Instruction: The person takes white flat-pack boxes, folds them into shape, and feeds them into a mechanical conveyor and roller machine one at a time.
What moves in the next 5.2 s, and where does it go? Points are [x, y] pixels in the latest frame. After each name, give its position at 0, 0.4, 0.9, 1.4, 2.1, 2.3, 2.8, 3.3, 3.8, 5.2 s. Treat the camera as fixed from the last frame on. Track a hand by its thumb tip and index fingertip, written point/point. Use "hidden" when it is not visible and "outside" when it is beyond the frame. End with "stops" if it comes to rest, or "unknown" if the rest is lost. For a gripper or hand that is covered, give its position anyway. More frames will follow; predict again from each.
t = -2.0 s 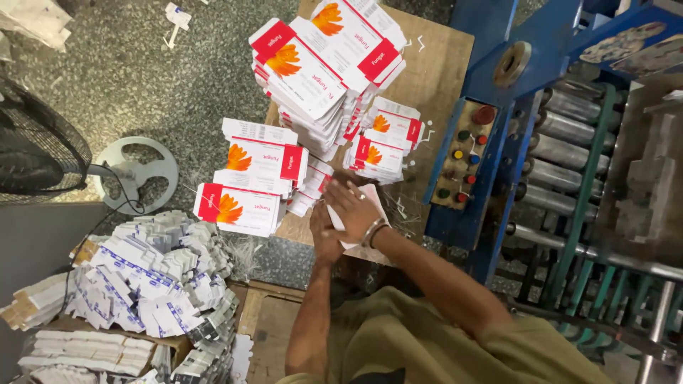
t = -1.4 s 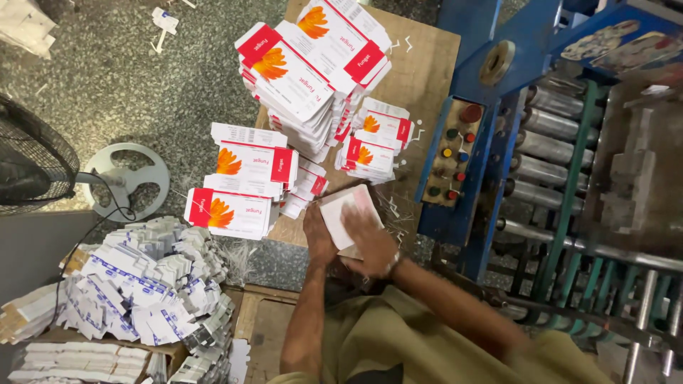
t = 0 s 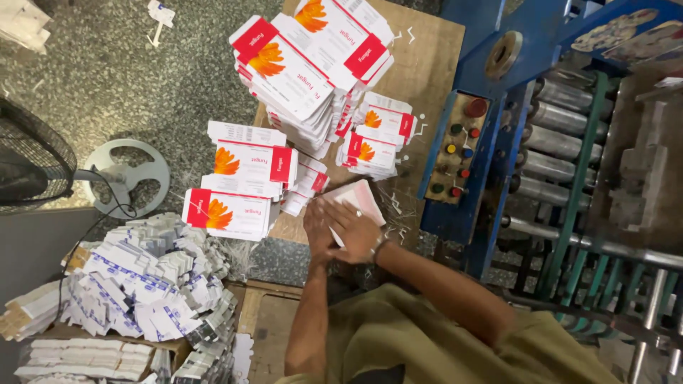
stack of white flat carton blanks: [353, 211] [352, 210] [350, 209] [354, 217] [556, 325] [630, 356] outside outside outside outside
left hand: [335, 219]/[317, 200] [353, 223]/[322, 196] [351, 222]/[319, 197] [347, 223]/[329, 198] [524, 334]/[569, 364] [587, 352]/outside [672, 327]/outside outside/[656, 289] outside outside
right hand: [330, 252]/[321, 210] [366, 241]/[371, 217] [359, 184]/[366, 170] [363, 193]/[365, 182] [583, 313]/[522, 296] [675, 363]/[596, 319] outside/[666, 352] outside/[661, 350] outside/[662, 358] outside

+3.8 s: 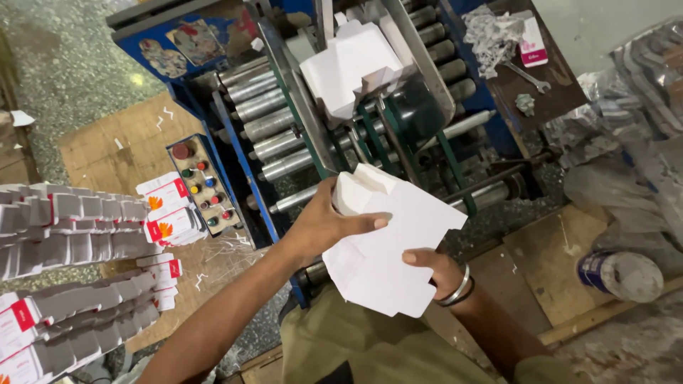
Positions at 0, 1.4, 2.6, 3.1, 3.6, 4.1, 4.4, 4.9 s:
stack of white flat carton blanks: [391, 241] [433, 179] [343, 44] [339, 45] [341, 48] [346, 52] stops
left hand: [381, 222]/[346, 182] [366, 223]/[352, 181] [324, 241]/[311, 225] [322, 239]/[310, 227] [320, 239]/[313, 229] stops
right hand: [409, 258]/[379, 240] [452, 197]/[426, 169] [354, 31]/[347, 34] [371, 40]/[365, 72] [357, 24]/[345, 45] [368, 40]/[367, 63] [439, 47]/[431, 46] [378, 102]/[376, 88]

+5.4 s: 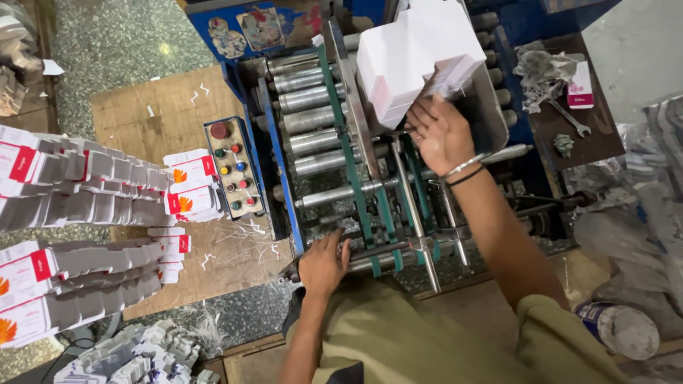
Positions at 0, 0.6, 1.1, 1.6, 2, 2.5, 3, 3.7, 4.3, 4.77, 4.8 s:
left hand: [347, 242]/[340, 231] [348, 243]/[340, 231] [348, 242]/[341, 233] [370, 267]/[371, 242] [377, 281]/[378, 265] [373, 295]/[371, 289] [329, 253]/[324, 238] [333, 251]/[329, 241] [334, 247]/[329, 235] stops
right hand: [439, 99]/[416, 95] [435, 101]/[409, 102] [433, 138]/[434, 130] [362, 327]/[368, 295] [362, 351]/[364, 320] [354, 358]/[353, 343] [341, 296]/[334, 258] [418, 145]/[417, 132] [411, 105]/[396, 107] [413, 106]/[400, 113] [412, 106]/[395, 108]

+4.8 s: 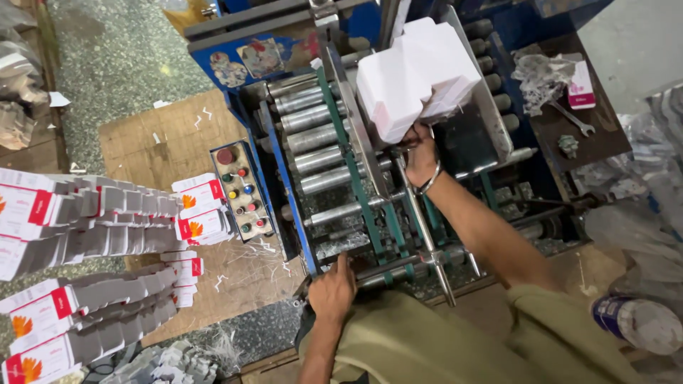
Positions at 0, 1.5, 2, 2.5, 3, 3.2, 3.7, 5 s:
left hand: [347, 269]/[343, 254] [348, 266]/[343, 253] [347, 267]/[343, 253] [346, 268]/[343, 252] [346, 267]/[343, 258] [345, 272]/[342, 268] [309, 319]/[309, 309] [232, 242]/[224, 243]
right hand: [415, 121]/[399, 125] [418, 118]/[412, 127] [419, 118]/[399, 112] [422, 123]/[404, 112] [403, 161]/[413, 133] [365, 206]/[369, 175] [269, 298]/[256, 289] [250, 287]/[243, 274]

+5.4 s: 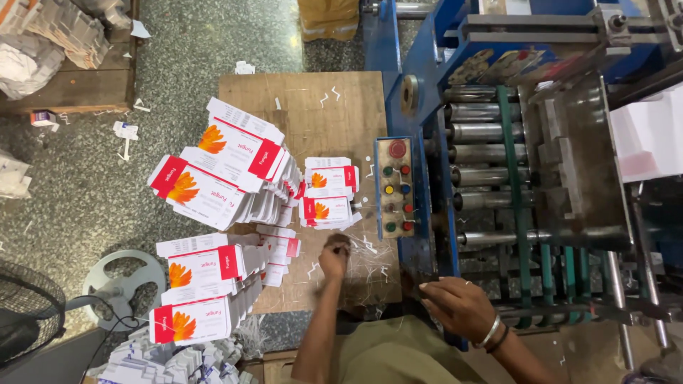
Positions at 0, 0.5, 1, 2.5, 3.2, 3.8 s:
stack of flower-printed flat carton blanks: [329, 193] [329, 193] [326, 193] [328, 194] [332, 258] [325, 260]
left hand: [342, 246]/[344, 244] [323, 208]/[319, 208] [319, 203]/[313, 207] [323, 214]/[322, 212] [317, 281]/[314, 277] [316, 291]/[313, 286]
right hand: [426, 303]/[424, 287] [426, 304]/[423, 288] [426, 305]/[423, 289] [425, 301]/[424, 285] [396, 299]/[395, 277] [377, 309]/[376, 290]

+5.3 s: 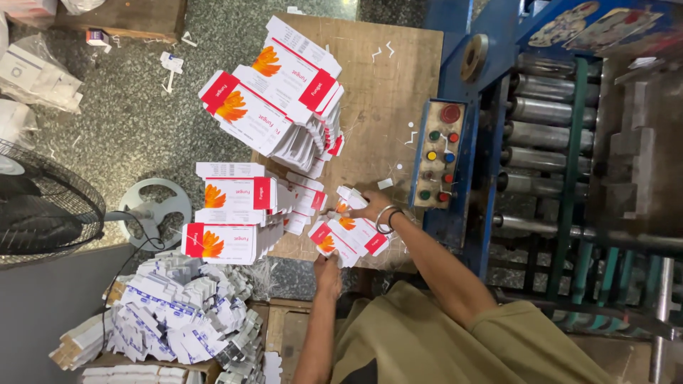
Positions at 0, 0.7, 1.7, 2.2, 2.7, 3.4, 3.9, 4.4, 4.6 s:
left hand: [337, 251]/[335, 245] [350, 242]/[326, 223] [350, 249]/[331, 220] [353, 242]/[323, 209] [351, 239]/[324, 210] [346, 235]/[331, 216] stops
right hand: [347, 217]/[362, 199] [374, 220]/[364, 212] [364, 215]/[363, 209] [368, 217]/[365, 206] [366, 216]/[365, 209] [356, 262]/[350, 253] [361, 244]/[348, 221] [359, 282]/[358, 279] [363, 307]/[358, 305]

